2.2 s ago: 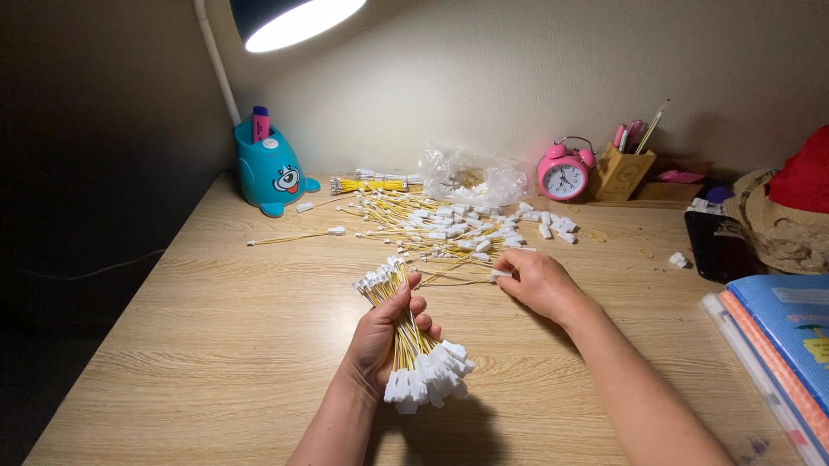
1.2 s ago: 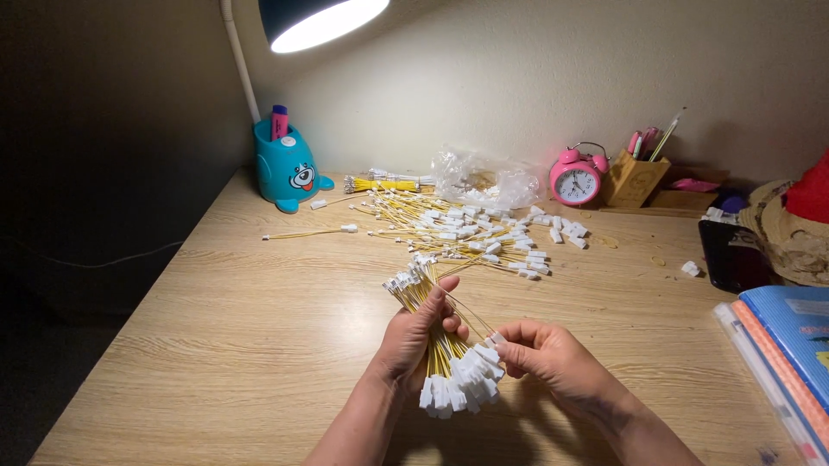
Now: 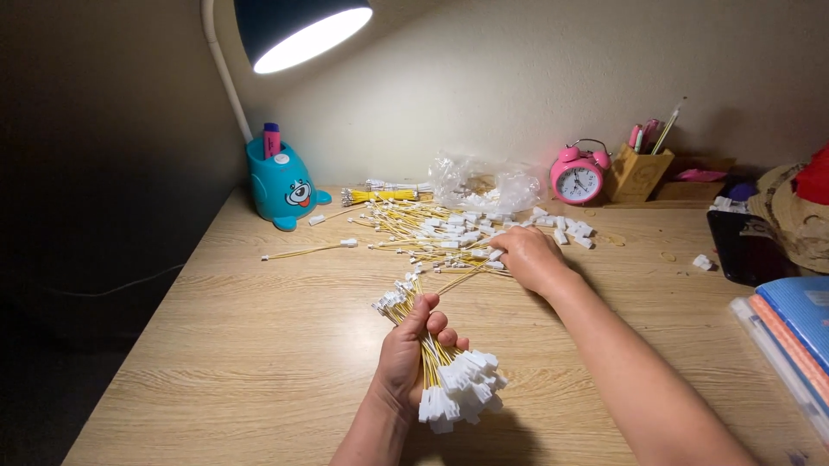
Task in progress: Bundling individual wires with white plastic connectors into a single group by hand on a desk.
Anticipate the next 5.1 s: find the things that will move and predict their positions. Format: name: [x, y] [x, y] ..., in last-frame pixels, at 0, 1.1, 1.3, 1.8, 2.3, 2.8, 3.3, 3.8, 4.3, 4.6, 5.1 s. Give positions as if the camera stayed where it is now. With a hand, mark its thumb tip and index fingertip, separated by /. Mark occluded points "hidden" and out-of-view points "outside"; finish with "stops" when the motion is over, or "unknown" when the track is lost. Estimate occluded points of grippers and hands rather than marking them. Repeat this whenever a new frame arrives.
yellow wires with white connectors: hidden [440, 250] [454, 234] [465, 290] [461, 308] hidden hidden hidden hidden hidden hidden
left hand: [423, 296]/[435, 300] [423, 297]/[434, 301] [421, 297]/[435, 298] [440, 298]/[450, 290] [440, 297]/[465, 299] [436, 301]/[448, 300] stops
right hand: [507, 254]/[489, 245] [473, 258]/[469, 253] [480, 249]/[478, 239] [493, 343]/[489, 339] [499, 358]/[491, 362] [504, 363]/[498, 365] [515, 250]/[507, 246] [489, 249]/[489, 248] [491, 257]/[489, 250] [489, 262]/[493, 259] [483, 267]/[483, 257]

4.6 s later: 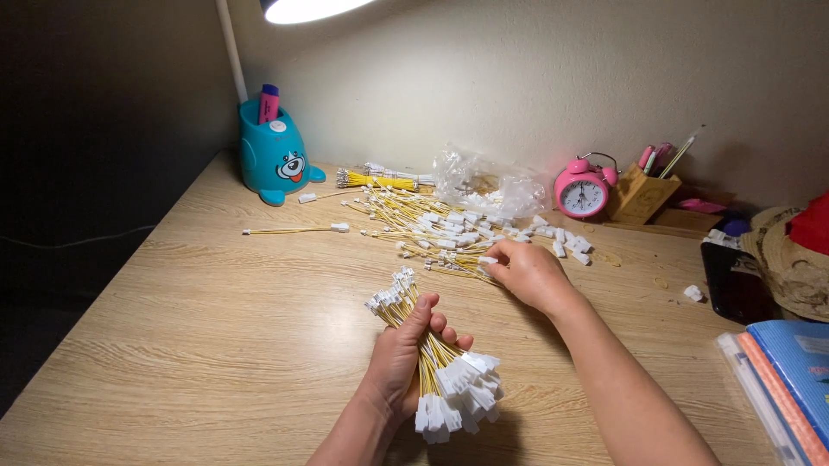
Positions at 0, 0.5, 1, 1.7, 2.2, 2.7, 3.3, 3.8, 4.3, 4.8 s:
yellow wires with white connectors: [457, 260] [453, 260] [472, 299] hidden hidden hidden hidden hidden hidden hidden
yellow wire with white connector: hidden hidden hidden [477, 280] [475, 277] [469, 293] [475, 300] [463, 326] hidden hidden
left hand: [429, 297]/[436, 300] [429, 299]/[437, 300] [425, 298]/[439, 290] [431, 302]/[441, 309] [425, 297]/[434, 302] [425, 298]/[436, 304] [426, 297]/[436, 305] [448, 313]/[457, 299] [431, 300]/[445, 314] [422, 296]/[436, 306]
right hand: [485, 267]/[490, 263] [480, 270]/[480, 260] [516, 330]/[507, 322] [538, 321]/[524, 310] [516, 292]/[512, 276] [511, 310]/[507, 293] [509, 316]/[508, 313] [491, 361]/[487, 358] [540, 302]/[535, 295] [532, 279]/[534, 274]

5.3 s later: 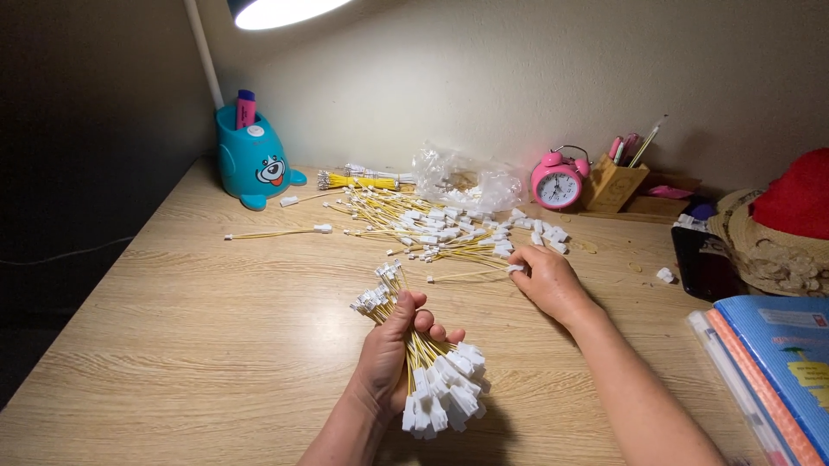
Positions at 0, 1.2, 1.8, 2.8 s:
yellow wire with white connector: [473, 274] [450, 326] hidden hidden
small bunch of yellow wires with white connectors: hidden [460, 254] [461, 248] [468, 275]
left hand: [408, 290]/[420, 300] [430, 295]/[436, 300] [401, 288]/[410, 294] [403, 288]/[415, 295]
right hand: [515, 272]/[511, 265] [483, 355]/[482, 349] [500, 252]/[492, 235] [491, 265]/[485, 258]

